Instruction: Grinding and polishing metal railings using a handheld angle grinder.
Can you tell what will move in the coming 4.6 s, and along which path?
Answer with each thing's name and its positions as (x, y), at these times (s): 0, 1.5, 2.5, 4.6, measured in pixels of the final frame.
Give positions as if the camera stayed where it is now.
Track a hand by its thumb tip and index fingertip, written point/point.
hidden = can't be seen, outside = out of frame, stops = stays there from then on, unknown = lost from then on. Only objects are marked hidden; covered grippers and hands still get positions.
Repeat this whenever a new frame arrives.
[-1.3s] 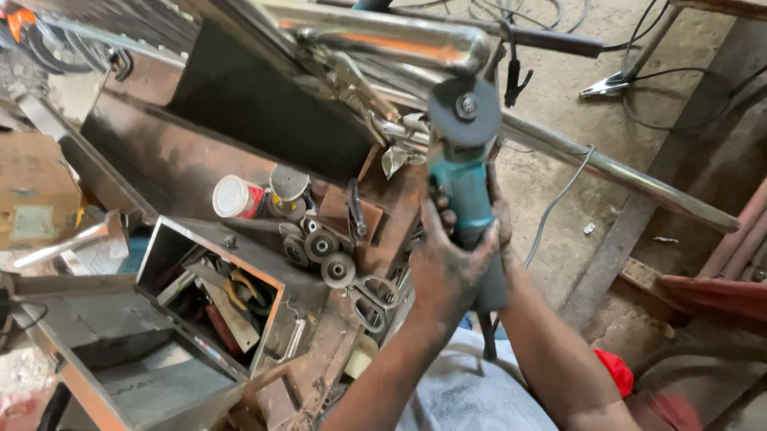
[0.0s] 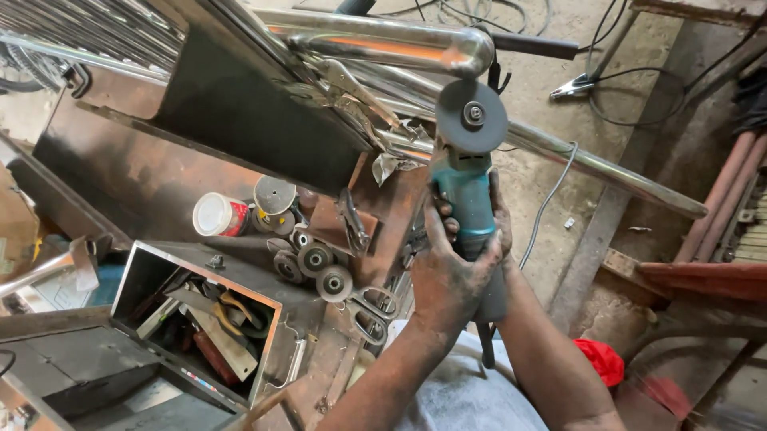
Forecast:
teal angle grinder with gray disc: (470, 204) (468, 206) (468, 209) outside
left hand: (502, 238)/(427, 196) (498, 240)/(428, 200) (497, 243)/(429, 201) (430, 193)/(419, 166)
right hand: (494, 173)/(438, 192) (499, 192)/(438, 191) (501, 176)/(440, 192) outside

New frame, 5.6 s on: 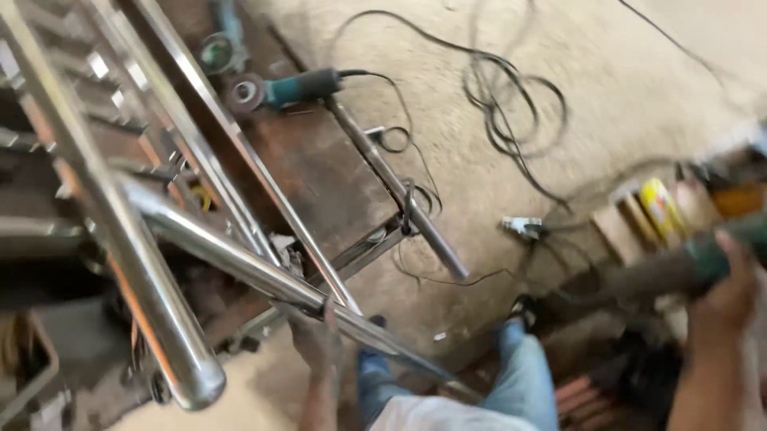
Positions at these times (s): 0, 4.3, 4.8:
teal angle grinder with gray disc: (713, 255) outside outside
teal angle grinder with green polishing pad: (224, 26) (224, 26) outside
left hand: (333, 300)/(273, 302) (152, 4)/(196, 19) outside
right hand: (729, 249)/(721, 237) outside outside/(114, 8)

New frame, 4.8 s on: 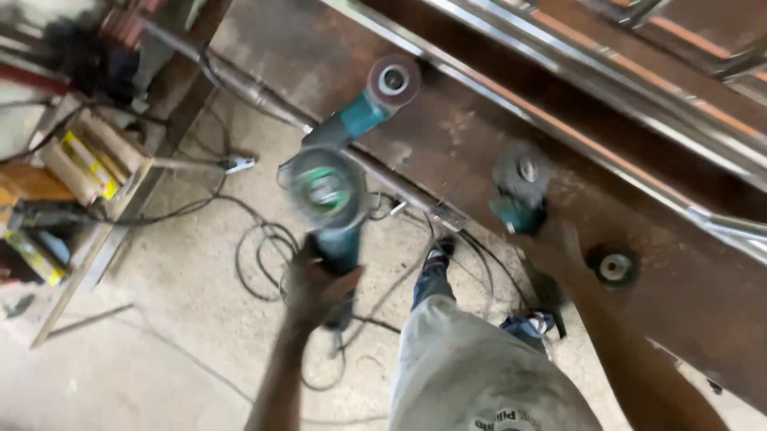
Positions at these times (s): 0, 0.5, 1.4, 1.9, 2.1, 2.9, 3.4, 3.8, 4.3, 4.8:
teal angle grinder with gray disc: (523, 215) (504, 124) hidden hidden hidden (409, 153) (409, 153) (409, 153) (409, 153) hidden
teal angle grinder with green polishing pad: (336, 239) (479, 341) outside outside outside outside outside outside (714, 276) (731, 243)
polishing compound bar in yellow and white wrapper: hidden hidden (685, 320) (686, 312) (670, 305) (728, 311) (733, 304) (691, 305) outside outside
right hand: (503, 239)/(532, 198) (495, 190)/(520, 163) outside outside outside outside outside outside/(760, 357) (706, 285)/(720, 270) (711, 254)/(726, 233)

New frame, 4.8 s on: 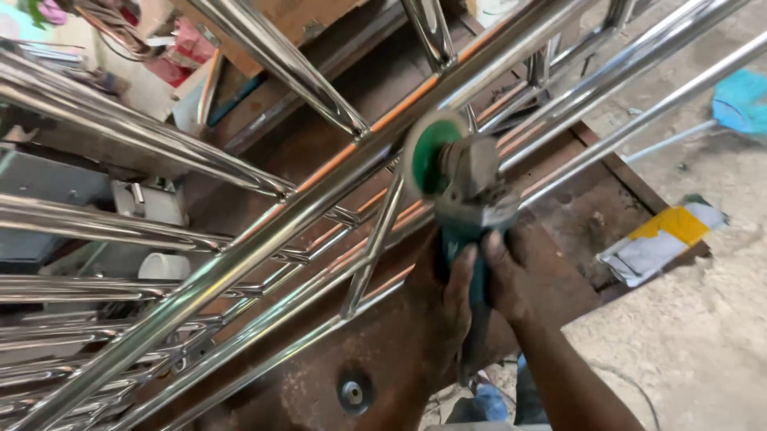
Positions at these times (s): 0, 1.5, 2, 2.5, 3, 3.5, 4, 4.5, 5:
teal angle grinder with green polishing pad: (470, 239) (468, 168) (491, 168) (476, 179) (476, 179) (453, 183) (493, 121) (470, 163) (461, 178)
left hand: (464, 254)/(463, 223) (480, 158)/(474, 163) (454, 169)/(487, 179) (444, 194)/(479, 205) (451, 181)/(474, 166) (443, 186)/(444, 175) (505, 157)/(459, 110) (487, 210)/(448, 162) (485, 206)/(449, 160)
right hand: (488, 241)/(483, 212) (479, 139)/(472, 151) (473, 152)/(486, 146) (450, 171)/(470, 156) (488, 180)/(495, 174) (467, 184)/(466, 172) (516, 177)/(475, 166) (497, 169)/(446, 155) (490, 155)/(486, 144)

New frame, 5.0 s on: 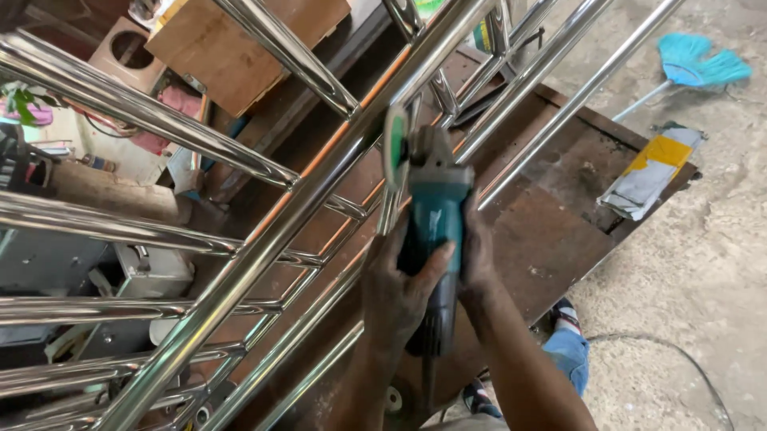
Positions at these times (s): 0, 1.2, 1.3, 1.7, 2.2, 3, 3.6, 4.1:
teal angle grinder with green polishing pad: (434, 225) (457, 202) (448, 209) (433, 215) (474, 229) (448, 225) (449, 252) (448, 234)
left hand: (459, 252)/(416, 212) (469, 215)/(451, 190) (454, 222)/(445, 201) (441, 245)/(426, 218) (452, 241)/(468, 214) (435, 257)/(473, 257) (435, 274)/(454, 251) (475, 268)/(440, 247)
right hand: (456, 197)/(454, 184) (488, 169)/(464, 176) (461, 182)/(455, 191) (412, 219)/(428, 195) (465, 218)/(471, 210) (412, 234)/(452, 210) (432, 261)/(449, 239) (441, 231)/(441, 209)

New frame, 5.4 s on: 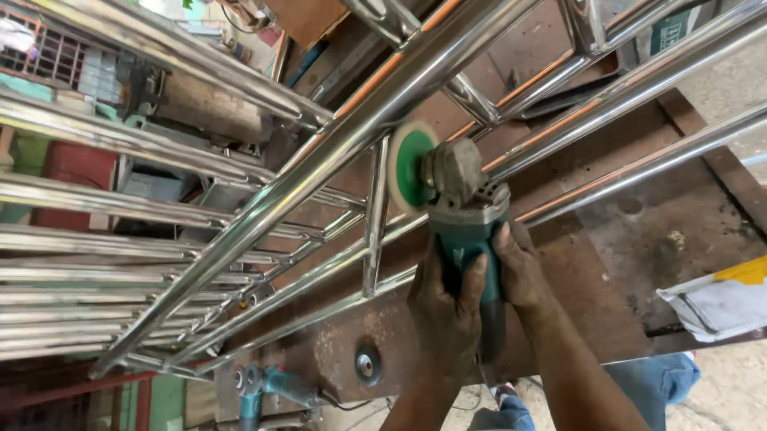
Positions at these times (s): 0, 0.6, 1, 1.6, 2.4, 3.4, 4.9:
teal angle grinder with green polishing pad: (467, 242) (462, 246) (467, 256) (496, 299) (475, 374) (471, 379) (513, 364)
left hand: (480, 262)/(448, 230) (473, 267)/(436, 232) (463, 278)/(449, 246) (473, 321)/(492, 303) (455, 377)/(486, 383) (443, 371)/(481, 368) (497, 424)/(478, 342)
right hand: (500, 230)/(481, 206) (516, 227)/(491, 212) (517, 245)/(507, 224) (499, 294)/(500, 265) (440, 381)/(471, 356) (436, 354)/(482, 357) (552, 353)/(560, 312)

